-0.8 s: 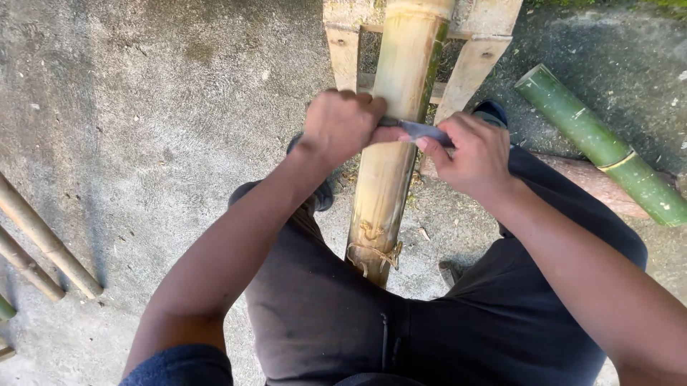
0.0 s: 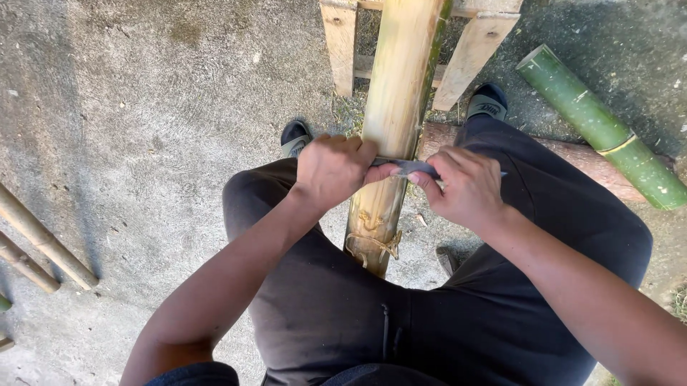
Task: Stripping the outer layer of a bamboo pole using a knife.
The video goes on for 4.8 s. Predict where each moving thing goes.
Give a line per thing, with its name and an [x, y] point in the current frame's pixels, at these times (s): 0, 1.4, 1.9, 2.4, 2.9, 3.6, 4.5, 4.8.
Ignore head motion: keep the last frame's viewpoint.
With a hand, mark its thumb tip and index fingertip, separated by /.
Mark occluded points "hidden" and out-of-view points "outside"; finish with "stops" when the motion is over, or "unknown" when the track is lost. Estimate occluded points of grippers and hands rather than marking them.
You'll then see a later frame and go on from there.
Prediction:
steel knife with a dark handle: [401, 166] [388, 160] [379, 176] [383, 163] [393, 124] [394, 137] [396, 138] [395, 162]
left hand: [398, 173]/[360, 163] [393, 167]/[360, 157] [383, 182]/[354, 173] [388, 181]/[360, 172] [397, 134]/[372, 121] [402, 151]/[375, 140] [401, 151]/[375, 144] [400, 168]/[377, 159]
right hand: [409, 175]/[433, 175] [392, 170]/[414, 168] [385, 189]/[405, 184] [387, 184]/[410, 184] [398, 137]/[421, 137] [400, 154]/[424, 154] [400, 156]/[422, 153] [402, 173]/[421, 169]

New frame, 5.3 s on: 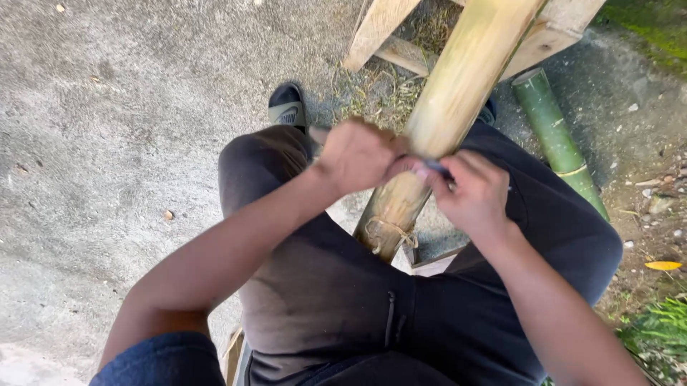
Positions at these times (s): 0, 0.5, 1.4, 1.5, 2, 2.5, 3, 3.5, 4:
steel knife with a dark handle: [413, 160] [405, 184] [400, 185] [395, 193] [408, 171] [394, 198] [402, 182] [405, 171] [422, 135]
left hand: [417, 176]/[391, 159] [409, 194]/[379, 179] [405, 199]/[379, 183] [403, 201]/[377, 183] [414, 178]/[387, 161] [403, 204]/[375, 187] [412, 187]/[385, 171] [408, 185]/[381, 170] [425, 144]/[399, 128]
right hand: [417, 178]/[437, 176] [412, 195]/[430, 194] [406, 202]/[425, 199] [405, 201]/[424, 203] [422, 179]/[440, 176] [403, 205]/[423, 204] [415, 188]/[434, 185] [413, 189]/[432, 185] [428, 148]/[449, 148]

